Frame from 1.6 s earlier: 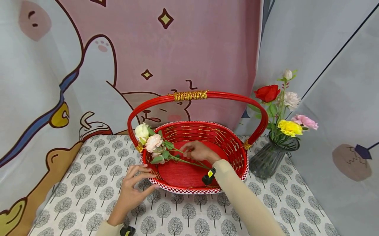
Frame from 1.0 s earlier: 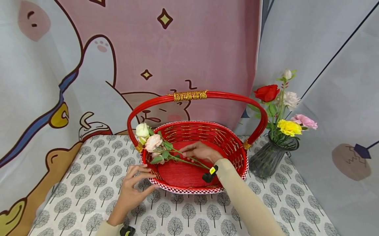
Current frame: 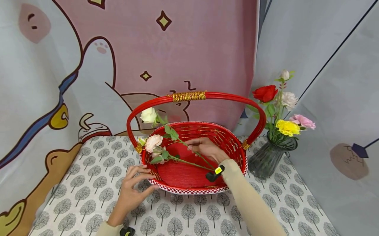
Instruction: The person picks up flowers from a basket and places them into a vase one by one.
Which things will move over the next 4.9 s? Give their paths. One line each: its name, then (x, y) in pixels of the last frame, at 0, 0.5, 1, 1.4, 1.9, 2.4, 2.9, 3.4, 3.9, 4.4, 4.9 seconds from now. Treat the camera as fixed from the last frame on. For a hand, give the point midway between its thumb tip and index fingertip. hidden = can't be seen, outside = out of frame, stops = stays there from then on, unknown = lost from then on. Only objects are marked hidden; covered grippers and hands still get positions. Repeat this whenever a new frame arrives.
cream white rose with leafy stem: (172, 134) (179, 125) (184, 117) (187, 117) (195, 123) (209, 134) (226, 135) (250, 124) (269, 113) (283, 100) (286, 82)
right hand: (191, 146) (195, 142) (200, 137) (204, 139) (215, 144) (228, 154) (246, 156) (260, 152) (273, 140) (284, 127) (288, 112)

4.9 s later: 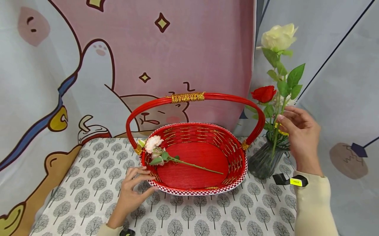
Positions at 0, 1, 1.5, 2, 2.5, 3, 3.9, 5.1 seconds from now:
cream white rose with leafy stem: (284, 83) (289, 72) (282, 87) (278, 98) (272, 104) (271, 113) (269, 121) (269, 121)
right hand: (287, 112) (290, 101) (285, 111) (283, 121) (282, 127) (281, 136) (280, 140) (244, 141)

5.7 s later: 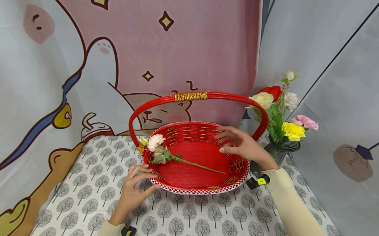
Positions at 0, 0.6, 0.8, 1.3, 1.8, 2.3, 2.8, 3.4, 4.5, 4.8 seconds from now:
peach flower sprig with bud: (167, 155) (167, 155) (167, 155) (167, 155) (167, 155) (168, 155) (167, 152) (173, 142) (177, 138) (184, 140)
right hand: (224, 139) (206, 141) (201, 145) (192, 155) (187, 162) (188, 163) (189, 161) (193, 153) (203, 148) (209, 150)

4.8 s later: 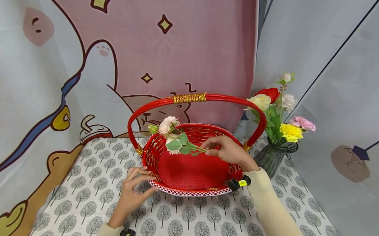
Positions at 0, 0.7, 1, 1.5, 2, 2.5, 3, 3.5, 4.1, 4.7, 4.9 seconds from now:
peach flower sprig with bud: (182, 142) (206, 150) (217, 152) (243, 146) (261, 135) (283, 118) (295, 106) (304, 86) (316, 73) (310, 81) (305, 87)
right hand: (208, 151) (231, 160) (241, 161) (259, 161) (270, 157) (280, 144) (289, 133) (298, 115) (308, 99) (304, 104) (301, 108)

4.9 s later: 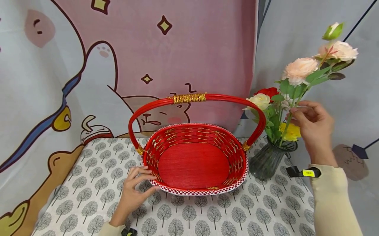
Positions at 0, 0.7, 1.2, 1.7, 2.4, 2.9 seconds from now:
peach flower sprig with bud: (303, 87) (296, 103) (292, 113) (289, 121) (288, 129) (288, 135)
right hand: (299, 107) (295, 122) (293, 127) (292, 136) (287, 145) (287, 149)

